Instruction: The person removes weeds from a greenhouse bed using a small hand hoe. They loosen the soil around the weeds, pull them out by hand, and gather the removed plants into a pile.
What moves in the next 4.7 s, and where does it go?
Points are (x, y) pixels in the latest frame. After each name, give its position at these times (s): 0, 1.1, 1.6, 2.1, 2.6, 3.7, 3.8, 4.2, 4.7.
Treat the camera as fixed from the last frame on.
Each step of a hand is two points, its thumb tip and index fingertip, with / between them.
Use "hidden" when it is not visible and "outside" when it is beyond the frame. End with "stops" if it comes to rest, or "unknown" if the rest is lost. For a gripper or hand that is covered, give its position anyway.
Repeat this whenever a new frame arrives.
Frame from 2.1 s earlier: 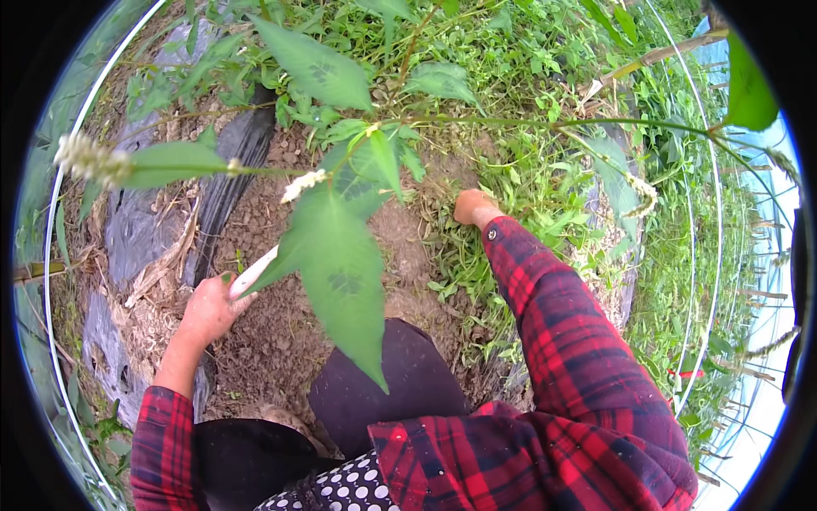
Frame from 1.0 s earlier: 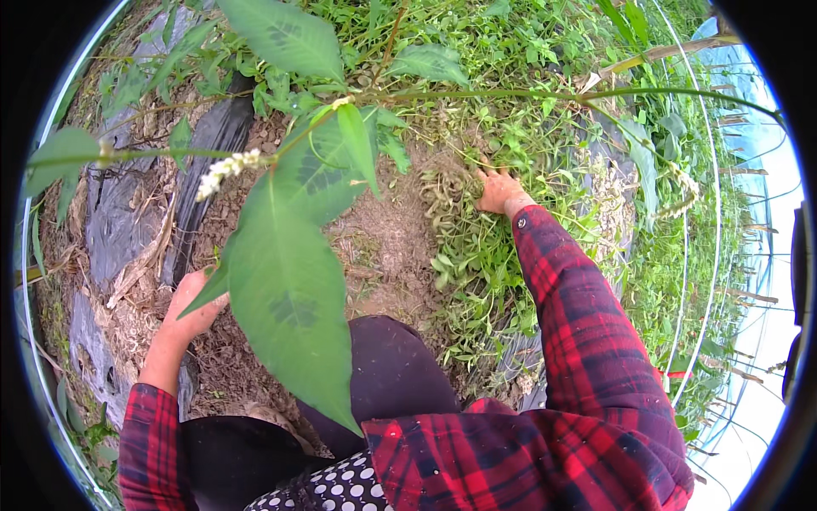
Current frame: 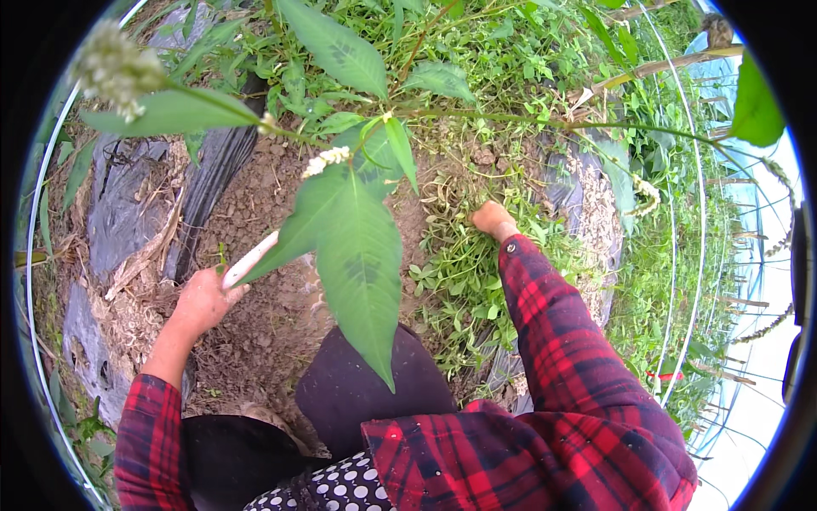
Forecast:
small sickle with pale pink handle: (272, 240) (242, 257) (246, 253) (238, 255) (259, 212) (150, 245) (148, 254) (153, 247) (163, 237)
bunch of leafy weeds with muddy roots: (466, 253) (477, 261) (469, 255) (471, 269) (500, 259) (330, 105) (333, 116) (316, 127) (321, 147)
left hand: (243, 289)/(228, 277) (237, 289)/(224, 277) (237, 284)/(223, 276) (236, 283)/(221, 275) (226, 271)/(210, 264) (143, 316)/(135, 316) (137, 318)/(130, 316) (149, 318)/(138, 317) (156, 306)/(144, 305)
right hand: (474, 215)/(483, 214) (495, 219)/(519, 198) (473, 211)/(484, 208) (491, 239)/(511, 215) (494, 235)/(503, 235) (339, 77)/(339, 43) (346, 98)/(353, 65) (336, 104)/(347, 93) (326, 125)/(331, 128)

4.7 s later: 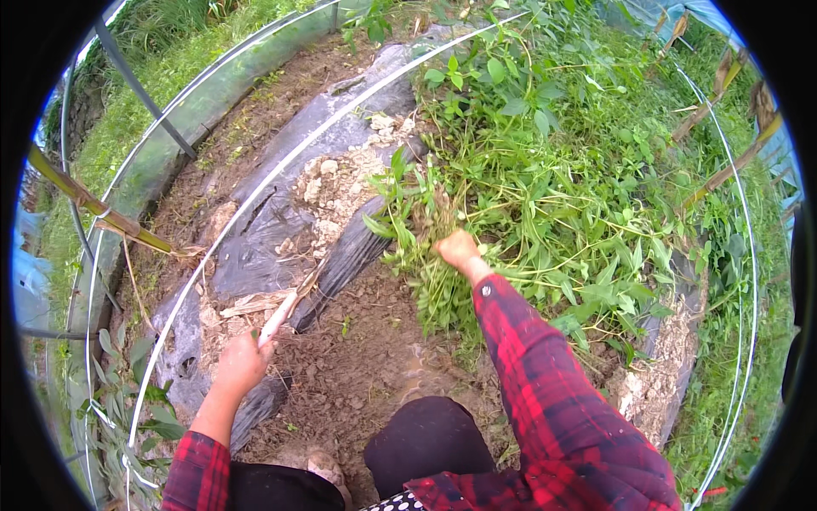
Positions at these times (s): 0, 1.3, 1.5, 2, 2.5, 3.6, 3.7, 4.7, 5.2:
small sickle with pale pink handle: (292, 296) (295, 317) (233, 338) (105, 467) (124, 470) (62, 331) (74, 284) (415, 232) (413, 215)
bunch of leafy weeds with muddy roots: (434, 262) (587, 342) (617, 359) (732, 371) (714, 334) hidden hidden hidden hidden
left hand: (270, 344)/(256, 339) (265, 393)/(257, 408) (203, 432)/(202, 434) unknown
right hand: (441, 244)/(444, 247) (643, 358)/(635, 357) (678, 391)/(670, 390) (759, 394)/(760, 385) (743, 367)/(743, 362) (683, 298)/(689, 308) (695, 318)/(701, 325) (443, 146)/(445, 144) (483, 248)/(473, 242)

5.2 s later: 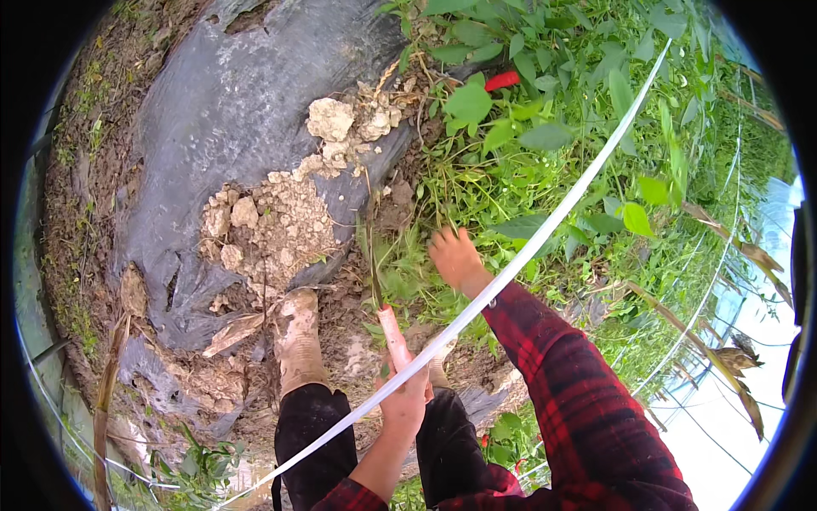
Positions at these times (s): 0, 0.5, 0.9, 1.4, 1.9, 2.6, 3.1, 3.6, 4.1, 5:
small sickle with pale pink handle: (384, 310) (375, 301) (371, 303) (379, 298) (372, 303) (378, 311) (378, 312) (369, 308) (366, 304) (369, 313)
bunch of leafy weeds with stringy roots: (447, 211) (447, 211) (447, 211) (447, 211) (429, 231) (433, 237) (419, 280) (435, 300) (404, 291) (407, 289)
right hand: (444, 263)/(434, 245) (410, 144)/(411, 141) (459, 152)/(480, 129) (453, 132)/(483, 117) (430, 184)/(460, 142) (439, 170)/(452, 166) (425, 226)/(430, 221) (450, 307)/(451, 296) (419, 261)/(418, 230) (423, 254)/(423, 253)

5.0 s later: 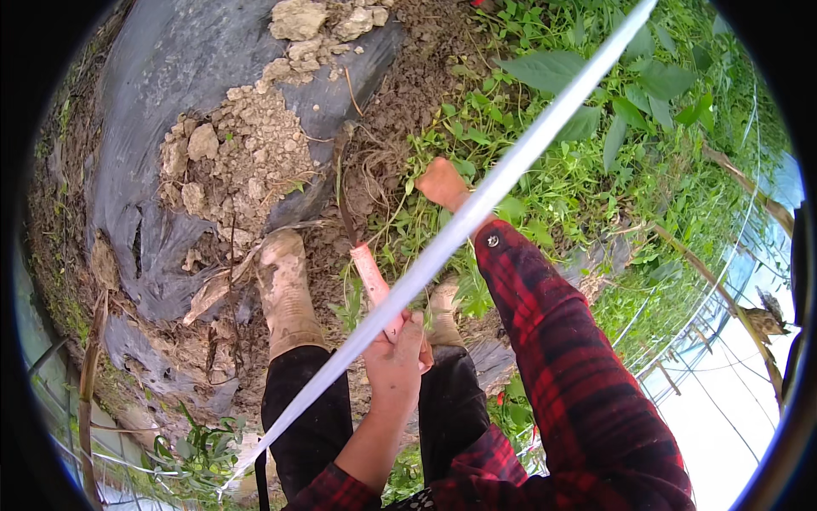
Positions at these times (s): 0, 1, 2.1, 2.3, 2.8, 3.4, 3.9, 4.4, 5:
small sickle with pale pink handle: (360, 249) (339, 249) (357, 287) (383, 291) (382, 168) (381, 177) (338, 235) (378, 180) (319, 267)
bunch of leafy weeds with stringy roots: (408, 224) (387, 234) (392, 276) (419, 292) (415, 254) (413, 266) (418, 274) (420, 283) (459, 297)
left hand: (417, 317)/(411, 317) (398, 315)/(389, 315) (350, 330)/(346, 357) (375, 337)/(375, 360) (364, 204)/(351, 230) (363, 218)/(351, 247) (327, 271)/(316, 300) (361, 216)/(345, 244) (326, 314)/(344, 342)
right hand: (427, 188)/(428, 187) (383, 192)/(393, 169) (402, 254)/(396, 250) (440, 274)/(434, 266) (437, 201)/(436, 182) (436, 239)/(436, 227) (446, 256)/(442, 245) (441, 259)/(437, 248) (486, 291)/(481, 279)

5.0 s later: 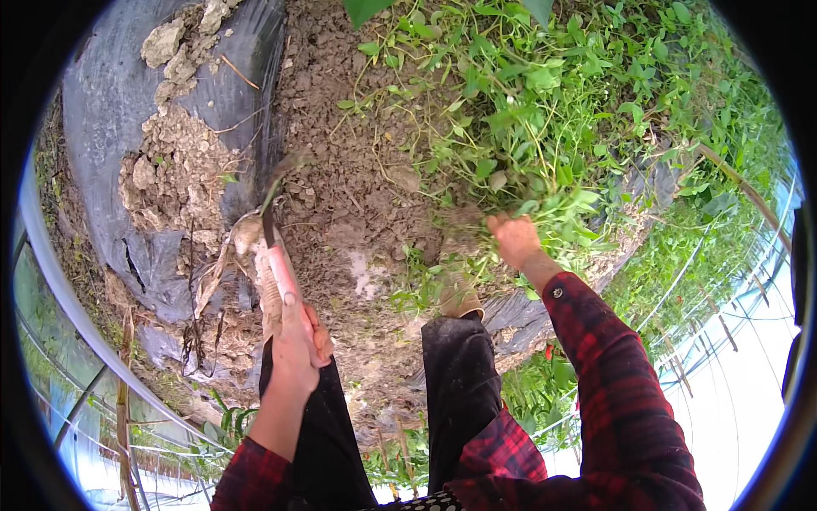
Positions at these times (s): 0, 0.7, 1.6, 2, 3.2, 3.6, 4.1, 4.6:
small sickle with pale pink handle: (274, 248) (300, 252) (303, 251) (302, 251) (290, 235) (284, 230) stops
bunch of leafy weeds with stringy roots: (475, 249) (385, 218) (414, 215) (416, 211) (415, 106) (420, 162) (445, 61) (428, 68)
left hand: (288, 295)/(313, 321) (333, 289)/(363, 309) (345, 292)/(366, 309) (347, 291)/(366, 311) (336, 277)/(355, 297) (329, 270)/(350, 292) stops
right hand: (502, 240)/(494, 227) (397, 189)/(396, 174) (422, 160)/(422, 145) (423, 173)/(424, 167) (415, 28)/(425, 32) (422, 117)/(410, 103) outside outside

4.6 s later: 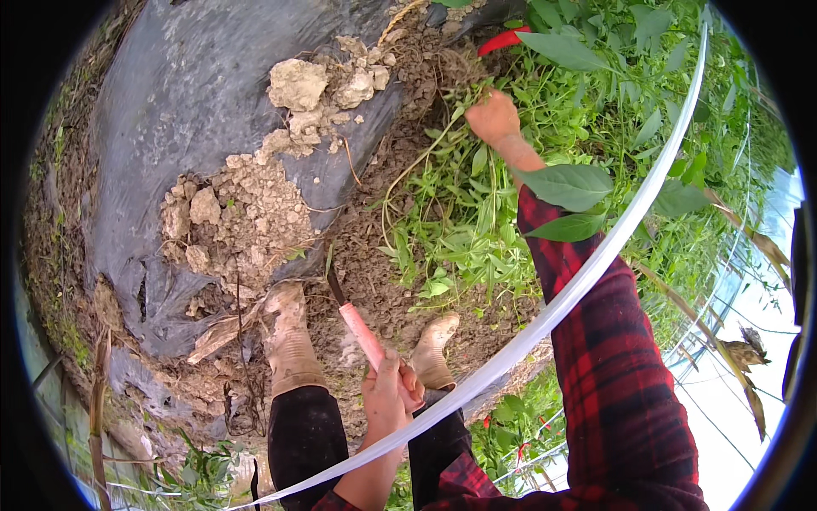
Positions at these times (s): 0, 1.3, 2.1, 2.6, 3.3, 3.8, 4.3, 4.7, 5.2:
small sickle with pale pink handle: (346, 307) (410, 419) hidden hidden hidden hidden (570, 255) (490, 228) (488, 218)
bunch of leafy weeds with stringy roots: (460, 192) (560, 334) hidden hidden hidden hidden hidden hidden hidden
left hand: (388, 351)/(398, 369) (427, 462)/(423, 463) outside outside outside outside (565, 343)/(555, 353) (518, 292)/(512, 306) (524, 282)/(521, 296)
right hand: (471, 111)/(476, 101) (592, 364)/(594, 349) unknown

